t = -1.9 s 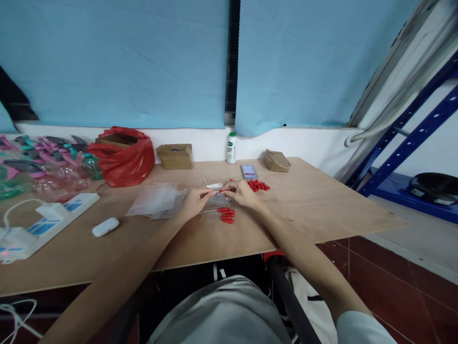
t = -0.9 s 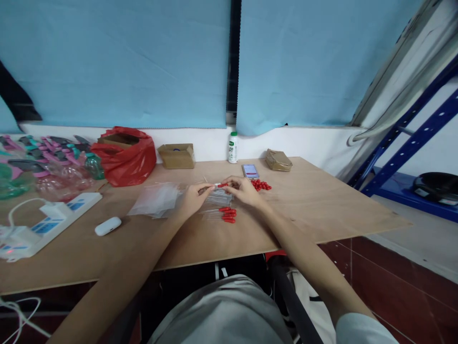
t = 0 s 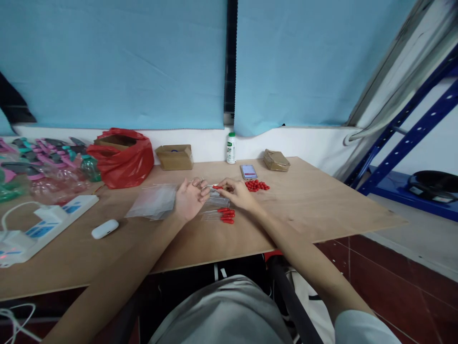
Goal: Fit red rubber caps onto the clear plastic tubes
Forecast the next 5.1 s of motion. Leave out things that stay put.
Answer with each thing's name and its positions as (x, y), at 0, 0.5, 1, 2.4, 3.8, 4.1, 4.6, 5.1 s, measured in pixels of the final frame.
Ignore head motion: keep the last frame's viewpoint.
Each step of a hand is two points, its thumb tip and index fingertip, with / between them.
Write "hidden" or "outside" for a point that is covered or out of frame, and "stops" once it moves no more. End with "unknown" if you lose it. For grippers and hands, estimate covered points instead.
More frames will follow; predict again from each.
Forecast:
right hand: (218, 191)/(218, 189) (215, 194)/(219, 194) (217, 193)/(220, 195) (215, 194)/(219, 201) (216, 195)/(219, 201) (216, 195)/(221, 198) (218, 193)/(220, 199) (218, 195)/(222, 203)

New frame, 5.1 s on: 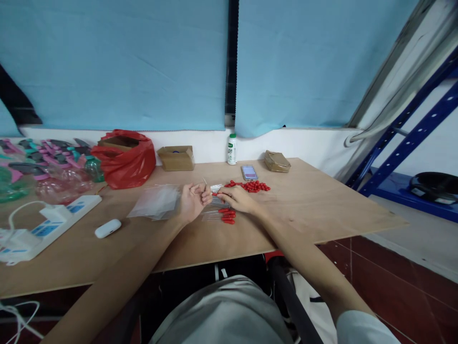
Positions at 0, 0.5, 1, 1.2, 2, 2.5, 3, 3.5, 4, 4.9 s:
red rubber cap: (216, 194) (216, 192) (223, 195) (228, 203) (225, 207) hidden hidden hidden hidden hidden
clear plastic tube: (207, 193) (207, 191) (213, 195) (217, 204) (216, 207) hidden hidden hidden hidden hidden
left hand: (196, 183)/(196, 193) (196, 182)/(197, 191) (205, 189)/(207, 188) (211, 195)/(214, 194) (217, 204)/(218, 204) (214, 206)/(212, 206) (213, 200)/(215, 196) (220, 205)/(220, 200) (221, 206)/(219, 206) (220, 203)/(217, 205)
right hand: (219, 195)/(223, 203) (219, 193)/(219, 197) (226, 196)/(224, 197) (231, 202)/(230, 202) stops

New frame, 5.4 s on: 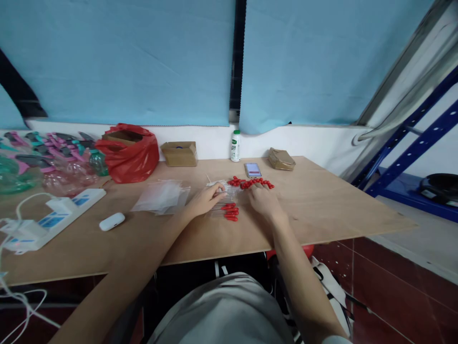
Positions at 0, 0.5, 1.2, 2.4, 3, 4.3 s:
red rubber cap: hidden hidden (253, 185) (225, 182) (224, 184) (224, 187)
clear plastic tube: (222, 193) (223, 192) (221, 191) (217, 182) (217, 184) (217, 187)
left hand: (225, 195)/(224, 194) (224, 194)/(225, 198) (223, 194)/(223, 198) (216, 184)/(218, 185) (217, 185)/(217, 187) (218, 189)/(218, 191)
right hand: (251, 193)/(249, 193) (260, 191)/(255, 190) (258, 187)/(254, 188) (224, 186)/(223, 184) (224, 187)/(224, 186) (225, 189)/(224, 191)

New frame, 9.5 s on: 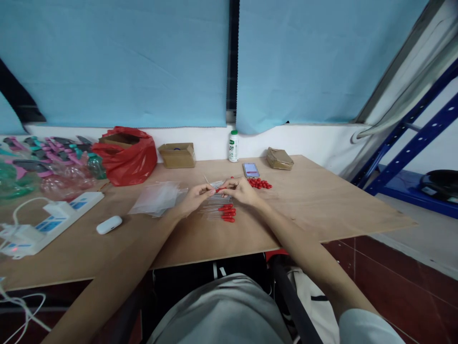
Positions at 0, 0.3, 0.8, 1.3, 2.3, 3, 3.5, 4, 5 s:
red rubber cap: (219, 190) (221, 188) (219, 187) (220, 187) (222, 200) hidden hidden hidden hidden
clear plastic tube: (212, 190) (212, 188) (211, 187) (212, 188) (214, 199) hidden hidden hidden hidden
clear plastic tube: hidden hidden hidden hidden hidden (215, 197) (214, 184) (218, 203) (214, 197)
left hand: (216, 191)/(215, 195) (215, 189)/(214, 190) (214, 189)/(214, 188) (215, 190)/(215, 189) (211, 187)/(212, 192) (216, 199)/(217, 201) (216, 186)/(217, 188) (219, 204)/(221, 206) (212, 201)/(215, 200)
right hand: (219, 193)/(220, 192) (219, 191)/(219, 189) (220, 190)/(220, 188) (220, 190)/(221, 190) (220, 201)/(220, 200) (231, 198)/(232, 200) (235, 201)/(233, 202) (236, 203)/(234, 203) (221, 195)/(220, 194)

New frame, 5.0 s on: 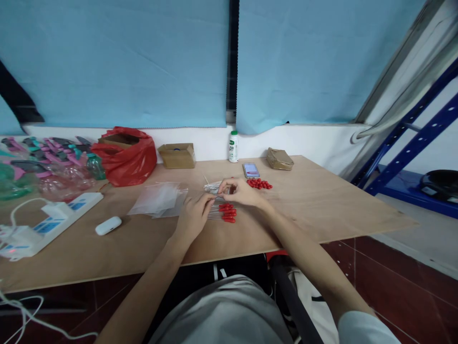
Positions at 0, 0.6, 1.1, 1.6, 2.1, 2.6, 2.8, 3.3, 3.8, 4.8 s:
red rubber cap: hidden hidden hidden hidden hidden (236, 176) (230, 178) (227, 174) (228, 175) (225, 180)
clear plastic tube: (214, 198) (212, 196) (214, 197) (213, 197) (213, 197) (212, 197) (211, 193) (219, 172) (220, 176) (218, 180)
left hand: (212, 202)/(216, 201) (210, 200)/(211, 198) (211, 200)/(212, 198) (212, 201)/(212, 199) (211, 201)/(212, 199) (211, 200)/(211, 198) (210, 200)/(210, 197) (219, 171)/(221, 173) (221, 178)/(222, 181) (220, 181)/(221, 183)
right hand: (221, 196)/(220, 195) (243, 184)/(240, 178) (241, 182)/(239, 174) (242, 183)/(237, 174) (241, 181)/(237, 181) (236, 176)/(235, 173) (231, 179)/(230, 175) (227, 177)/(229, 174) (226, 178)/(230, 177) (222, 183)/(226, 182)

